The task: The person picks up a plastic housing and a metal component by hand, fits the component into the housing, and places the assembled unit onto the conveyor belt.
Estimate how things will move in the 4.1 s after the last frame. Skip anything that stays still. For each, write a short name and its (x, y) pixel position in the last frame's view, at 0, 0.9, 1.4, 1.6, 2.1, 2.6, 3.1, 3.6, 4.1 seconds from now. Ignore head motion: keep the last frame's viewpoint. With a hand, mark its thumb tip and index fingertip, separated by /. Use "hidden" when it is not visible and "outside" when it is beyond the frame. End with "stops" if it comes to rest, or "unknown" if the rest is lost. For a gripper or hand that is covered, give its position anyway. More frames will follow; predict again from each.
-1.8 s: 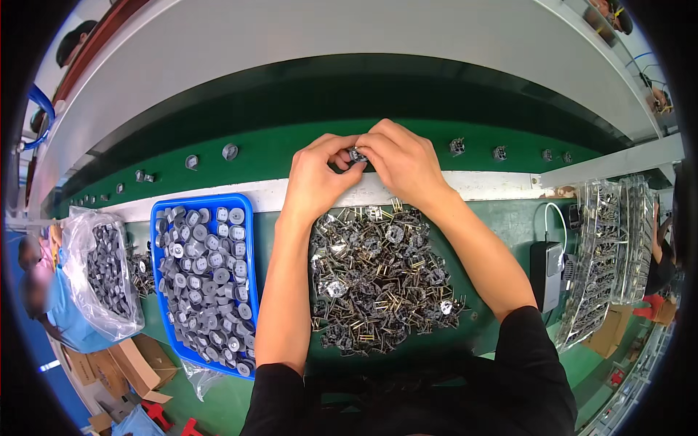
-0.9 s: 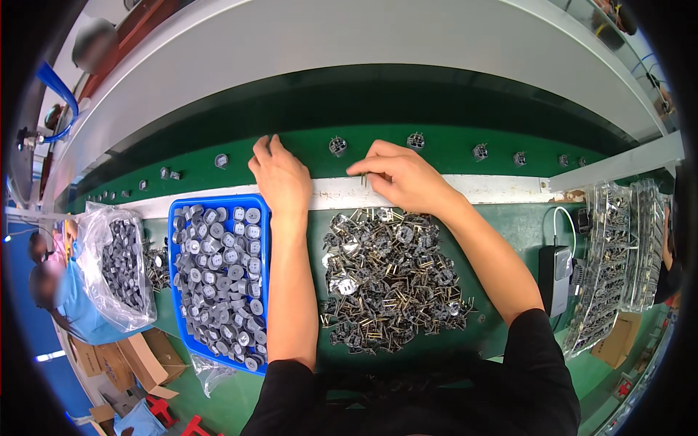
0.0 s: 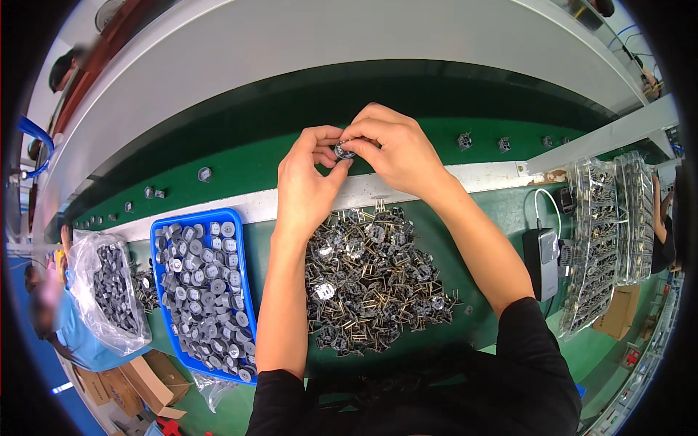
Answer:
gray plastic housing: (344, 152) (337, 160) (339, 152) (309, 145) (354, 164) stops
gray plastic housing: (205, 174) (205, 174) (205, 174) (205, 174) (256, 157) (316, 141) (348, 157) (334, 151) (308, 173)
pronged metal component: (345, 146) (342, 158) (338, 151) (309, 143) (292, 141) hidden hidden hidden hidden
pronged metal component: hidden hidden hidden (351, 143) (369, 185) (347, 152) (340, 151) (325, 144) (290, 140)
left hand: (346, 163)/(336, 135) (341, 171)/(335, 138) (341, 164)/(329, 131) (312, 156)/(300, 130) (245, 169)/(227, 155) (321, 152)/(316, 121) (345, 163)/(339, 135) (330, 158)/(321, 132) (262, 177)/(249, 158)
right hand: (351, 143)/(348, 138) (348, 155)/(345, 150) (345, 148)/(341, 139) (355, 157)/(346, 136) (375, 179)/(357, 177) (353, 157)/(350, 149) (349, 146)/(345, 140) (349, 150)/(341, 132) (395, 233)/(390, 218)

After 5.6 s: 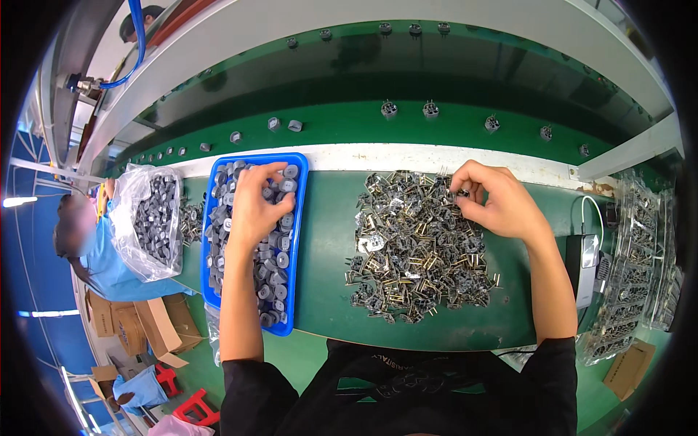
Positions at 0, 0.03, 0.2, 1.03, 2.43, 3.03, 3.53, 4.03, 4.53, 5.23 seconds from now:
gray plastic housing: (288, 186) (287, 186) (302, 190) (419, 200) (397, 108) (440, 104) stops
gray plastic housing: hidden hidden hidden hidden hidden (401, 162) (433, 180) (435, 189) (429, 181) (446, 192)
pronged metal component: (460, 195) (460, 195) (453, 198) (436, 197) (395, 106) (420, 103) hidden hidden hidden hidden
pronged metal component: hidden hidden hidden hidden hidden (453, 185) (457, 188) (461, 192) (456, 171) (455, 191)
left hand: (288, 200)/(290, 171) (287, 201)/(286, 170) (299, 205)/(295, 167) (439, 216)/(442, 167) (388, 101)/(380, 101) (378, 155)/(396, 143) (410, 187)/(419, 160) (407, 195)/(423, 164) (403, 189)/(413, 159) (429, 215)/(428, 178)
right hand: (462, 202)/(452, 187) (461, 203)/(452, 187) (453, 208)/(442, 191) (444, 206)/(444, 193) (438, 190)/(433, 178) (448, 197)/(441, 179) (452, 189)/(444, 166) (460, 181)/(447, 156) (448, 210)/(444, 194) (452, 196)/(459, 186)

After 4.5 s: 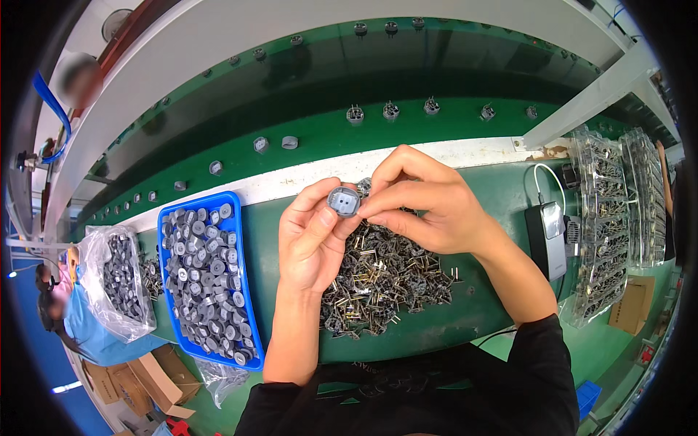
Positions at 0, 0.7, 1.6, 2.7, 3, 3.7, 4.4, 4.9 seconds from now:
gray plastic housing: (344, 202) (363, 212) (326, 98) (386, 90) stops
gray plastic housing: (290, 142) (290, 142) (290, 142) (383, 138) (394, 150) (320, 115) (329, 111) (335, 109)
gray plastic housing: (261, 144) (261, 144) (261, 144) (261, 144) (261, 144) (261, 144) (342, 126) (389, 127)
pronged metal component: (364, 187) (367, 210) (326, 97) (353, 94) hidden hidden hidden hidden
pronged metal component: hidden hidden (370, 185) (397, 141) (390, 150) (316, 114) (322, 112) (326, 110)
pronged metal component: hidden hidden hidden hidden hidden (383, 176) (392, 156) (393, 141)
left hand: (323, 213)/(331, 179) (359, 232)/(348, 195) (324, 96)/(317, 92) (378, 162)/(375, 130) (386, 170)/(391, 141) (316, 117)/(319, 107) (324, 138)/(340, 121) (373, 151)/(376, 130)
right hand: (374, 224)/(363, 211) (374, 209)/(377, 199) (369, 188)/(366, 174) (396, 143)/(393, 136) (393, 148)/(394, 143) (389, 175)/(369, 166) (391, 162)/(380, 155) (395, 138)/(395, 137)

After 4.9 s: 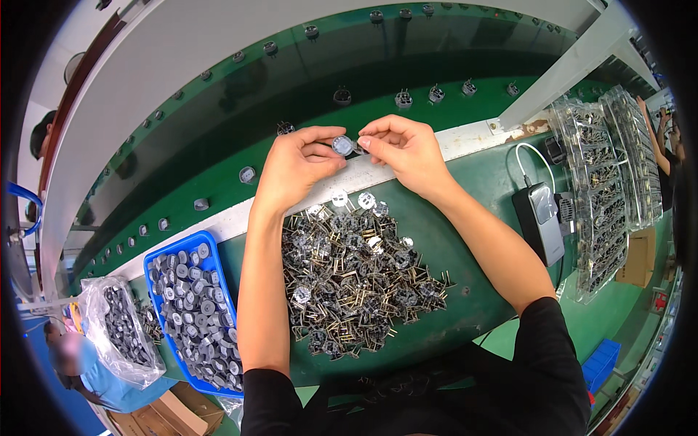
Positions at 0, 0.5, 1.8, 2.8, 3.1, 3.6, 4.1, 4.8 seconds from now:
gray plastic housing: (342, 145) (354, 148) (411, 120) stops
gray plastic housing: (248, 174) (248, 174) (281, 156) (342, 169) (345, 168) (304, 146) (352, 127) (352, 127)
gray plastic housing: (201, 204) (201, 204) (201, 204) (201, 204) (201, 204) (201, 204) (251, 180) (339, 147)
pronged metal component: (360, 148) (355, 148) (389, 124) hidden hidden hidden hidden hidden
pronged metal component: hidden hidden (342, 190) (348, 169) (349, 167) (308, 142) (314, 138) hidden
pronged metal component: hidden hidden hidden hidden hidden (361, 202) (372, 207) (353, 152)
left hand: (341, 162)/(341, 138) (349, 163)/(347, 142) (286, 166)/(283, 141) (346, 183)/(350, 160) (352, 179)/(355, 160) (300, 143)/(298, 133) (273, 172)/(263, 162) (339, 157)/(340, 132)
right hand: (361, 144)/(361, 143) (359, 147)/(363, 143) (351, 200)/(343, 192) (357, 167)/(354, 160) (357, 165)/(352, 156) (369, 206)/(352, 203) (378, 207)/(373, 198) (357, 149)/(351, 142)

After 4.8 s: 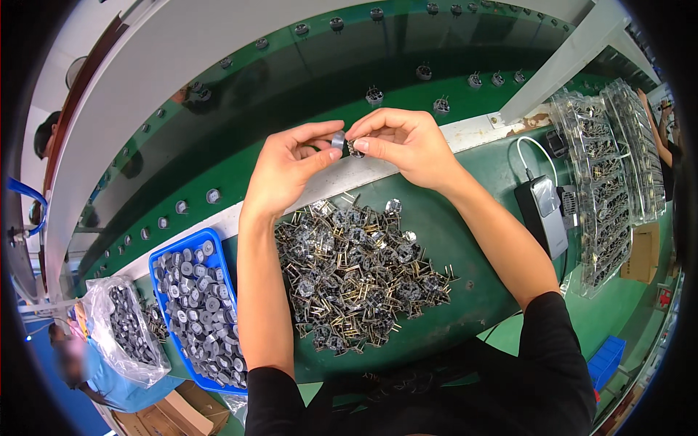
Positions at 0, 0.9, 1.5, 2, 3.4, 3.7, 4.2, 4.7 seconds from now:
gray plastic housing: (338, 142) (350, 143) (272, 146) (312, 129) stops
gray plastic housing: (213, 196) (213, 196) (229, 184) (237, 178) (351, 153) (352, 156) (284, 149) (327, 130)
pronged metal component: (353, 148) (352, 144) (273, 145) (280, 140) hidden hidden hidden hidden
pronged metal component: hidden hidden (345, 201) (367, 153) (351, 150) (349, 153) (280, 147) (285, 142)
left hand: (340, 154)/(340, 129) (352, 156)/(348, 131) (273, 145)/(267, 138) (245, 181)/(238, 168) (351, 166)/(349, 139) (349, 169)/(349, 142) (279, 147)/(277, 141) (234, 150)/(228, 144)
right hand: (357, 145)/(351, 138) (360, 142)/(359, 133) (361, 199)/(349, 195) (360, 161)/(349, 151) (356, 149)/(354, 142) (356, 150)/(353, 144) (395, 206)/(378, 202) (389, 199)/(383, 195)

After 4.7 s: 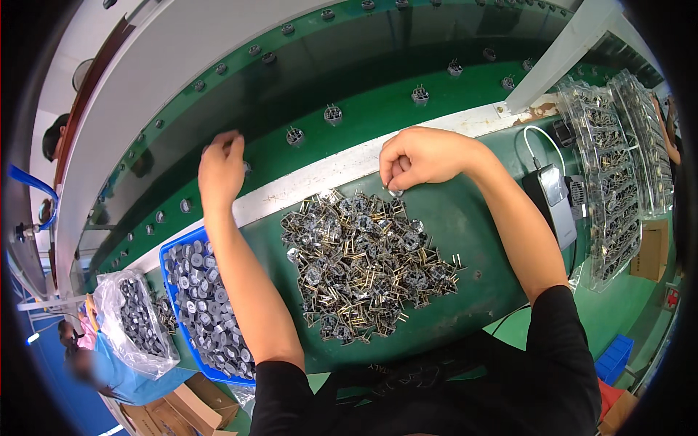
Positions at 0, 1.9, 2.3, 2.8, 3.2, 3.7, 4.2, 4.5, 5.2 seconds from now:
gray plastic housing: hidden hidden (242, 171) (344, 132) (354, 139) (282, 135) (283, 139) hidden hidden
gray plastic housing: (185, 205) (185, 205) (185, 205) (185, 205) (185, 205) (185, 205) (250, 161) (291, 138) (354, 125)
pronged metal component: (395, 192) (289, 138) (289, 138) hidden hidden hidden hidden hidden hidden
pronged metal component: hidden (354, 191) (355, 171) (361, 134) (357, 139) (283, 134) (283, 137) hidden hidden
pronged metal component: hidden hidden hidden hidden hidden (378, 183) (373, 160) (369, 155) (360, 129)
left hand: (244, 142)/(238, 137) (254, 145)/(245, 139) (245, 177)/(237, 162) (356, 146)/(340, 122) (368, 151)/(351, 126) (284, 133)/(281, 128) (240, 172)/(221, 162) (296, 152)/(290, 129) (367, 139)/(339, 121)
right hand: (397, 188)/(391, 184) (364, 188)/(359, 186) (363, 174)/(354, 171) (363, 126)/(361, 119) (360, 137)/(357, 131) (387, 185)/(365, 172) (379, 165)/(366, 159) (368, 159)/(363, 153) (362, 125)/(368, 122)

